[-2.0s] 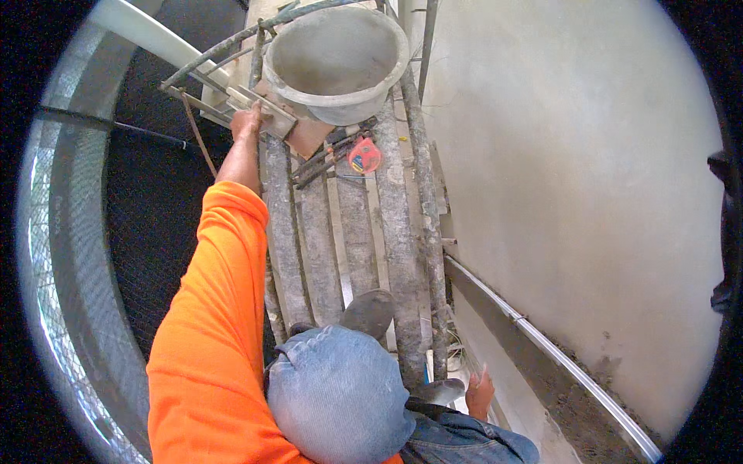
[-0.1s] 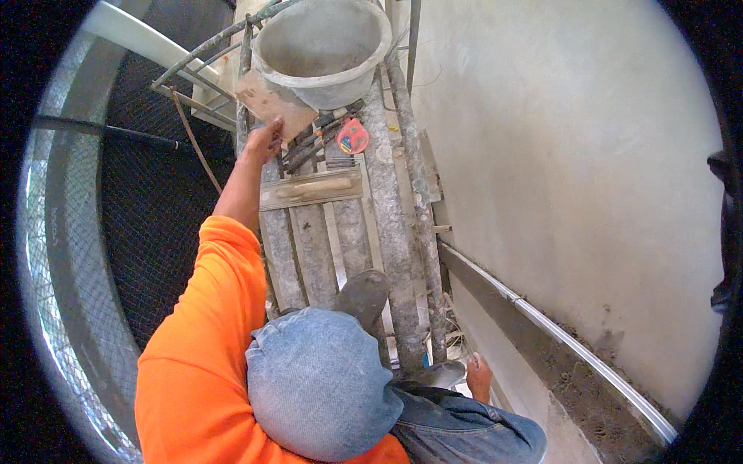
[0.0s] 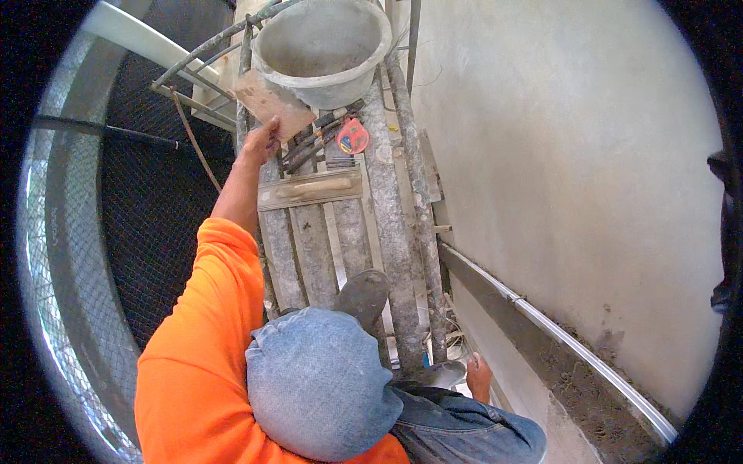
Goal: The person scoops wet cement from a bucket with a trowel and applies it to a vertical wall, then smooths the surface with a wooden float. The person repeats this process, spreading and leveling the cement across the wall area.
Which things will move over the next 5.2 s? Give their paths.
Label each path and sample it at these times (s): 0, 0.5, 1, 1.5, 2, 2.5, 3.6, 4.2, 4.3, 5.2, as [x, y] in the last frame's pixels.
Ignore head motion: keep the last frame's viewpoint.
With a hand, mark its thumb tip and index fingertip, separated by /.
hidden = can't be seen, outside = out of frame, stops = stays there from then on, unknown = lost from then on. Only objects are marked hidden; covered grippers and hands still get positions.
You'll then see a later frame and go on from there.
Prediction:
flat plywood board: [274, 106] [200, 104] [438, 155] [366, 126] [375, 145] [450, 222] [509, 277] [496, 335] [502, 338] [523, 344]
left hand: [275, 117]/[278, 124] [211, 184]/[212, 182] [376, 167]/[378, 158] [314, 162]/[316, 157] [334, 170]/[334, 165] [406, 213]/[407, 198] [395, 156]/[397, 148] [471, 335]/[477, 326] [502, 338]/[505, 328] [530, 305]/[519, 292]
right hand: [469, 359]/[474, 355] [463, 355]/[472, 344] [455, 343]/[460, 337] [457, 337]/[461, 332] [458, 341]/[462, 334] [508, 322]/[545, 309] [502, 334]/[511, 323] [491, 343]/[491, 335] [500, 340]/[499, 335] [525, 349]/[524, 344]

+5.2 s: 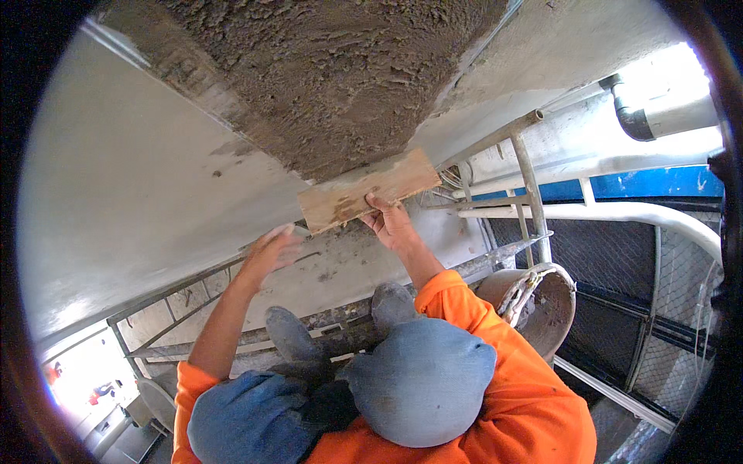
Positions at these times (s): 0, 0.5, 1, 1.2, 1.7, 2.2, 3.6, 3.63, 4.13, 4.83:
flat plywood board: [368, 191] [365, 194] [368, 191] [379, 186] [372, 187] [366, 187] [372, 184] [369, 184] [368, 182] [371, 174]
left hand: [290, 231]/[293, 229] [308, 212]/[311, 209] [308, 213]/[308, 205] [317, 199]/[322, 192] [297, 200]/[303, 192] [283, 206]/[293, 196] [275, 197]/[287, 185] [273, 197]/[286, 185] [266, 196]/[281, 182] [249, 188]/[268, 171]
right hand: [369, 193]/[367, 191] [391, 181]/[393, 177] [401, 180]/[404, 172] [416, 172]/[418, 164] [406, 175]/[410, 166] [403, 179]/[405, 170] [416, 165]/[419, 153] [416, 165]/[418, 153] [424, 160]/[427, 150] [443, 148]/[442, 138]

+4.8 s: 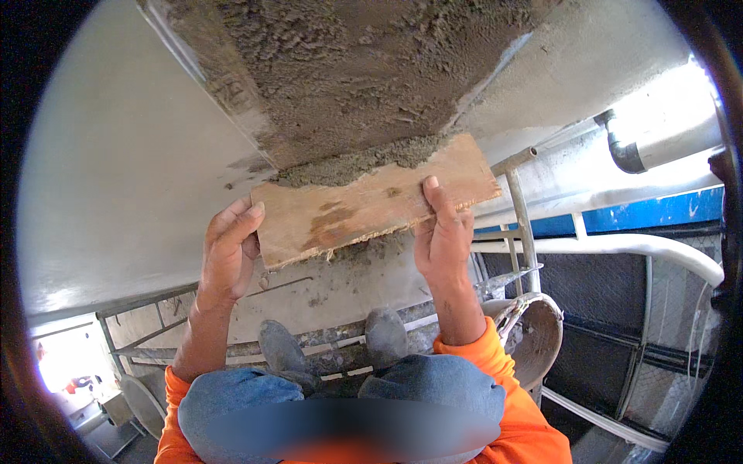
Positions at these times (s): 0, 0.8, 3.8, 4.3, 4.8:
flat plywood board: [374, 201] [361, 187] [601, 261] [500, 186] [454, 219]
left hand: [263, 203]/[280, 189] [188, 208]/[211, 188] unknown
right hand: [440, 181]/[440, 172] [431, 176]/[426, 159] [621, 272]/[618, 259] [524, 179]/[512, 175] [464, 221]/[463, 214]

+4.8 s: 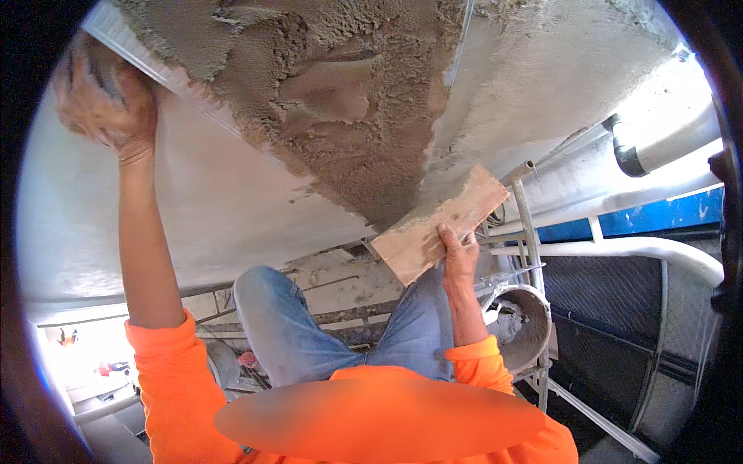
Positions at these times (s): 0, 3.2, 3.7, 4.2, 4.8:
flat plywood board: [440, 224] [399, 188] [389, 184] [395, 178] [403, 169]
right hand: [444, 225]/[449, 220] [411, 182]/[414, 181] [409, 176]/[409, 176] [411, 169]/[410, 174] [419, 157]/[422, 157]

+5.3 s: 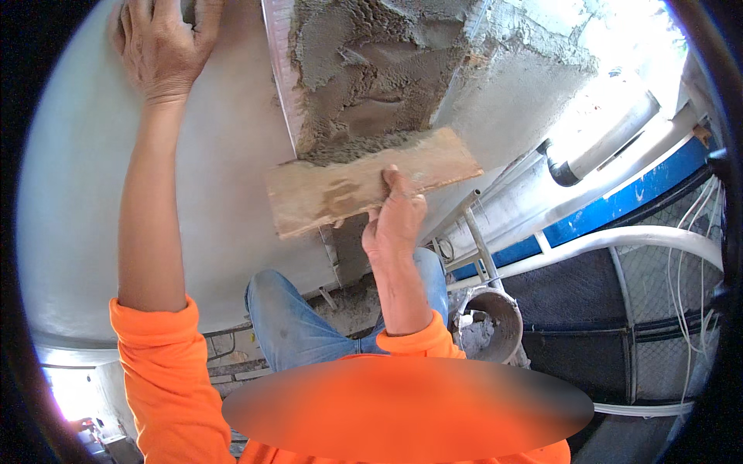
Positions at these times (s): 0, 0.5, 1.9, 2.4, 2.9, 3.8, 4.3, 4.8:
flat plywood board: [371, 181] [389, 175] [577, 343] [561, 335] [514, 336] [371, 173] [390, 154] [389, 145]
right hand: [405, 167]/[404, 170] [407, 160]/[403, 162] [544, 347]/[546, 349] [538, 341]/[542, 343] [521, 333]/[530, 326] [381, 180]/[388, 172] [395, 152]/[391, 148] [409, 139]/[397, 142]

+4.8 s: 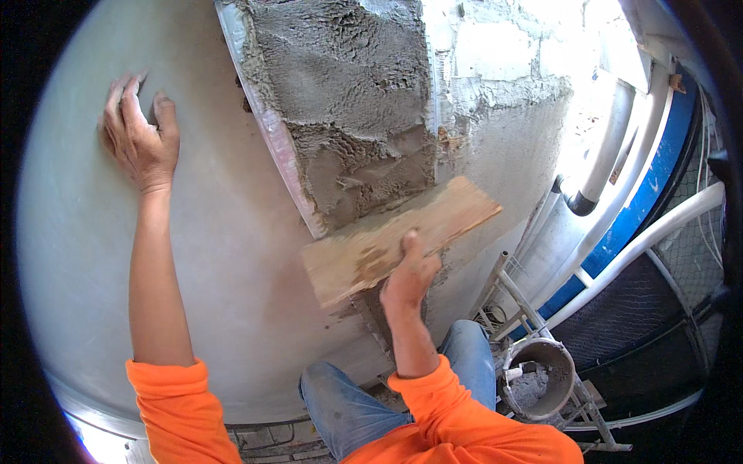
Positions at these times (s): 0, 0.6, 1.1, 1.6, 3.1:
flat plywood board: [401, 239] [396, 227] [401, 207] [389, 206] [390, 133]
right hand: [414, 230]/[407, 234] [418, 207]/[409, 210] [409, 201]/[400, 205] [411, 185]/[398, 187] [418, 112]/[393, 124]

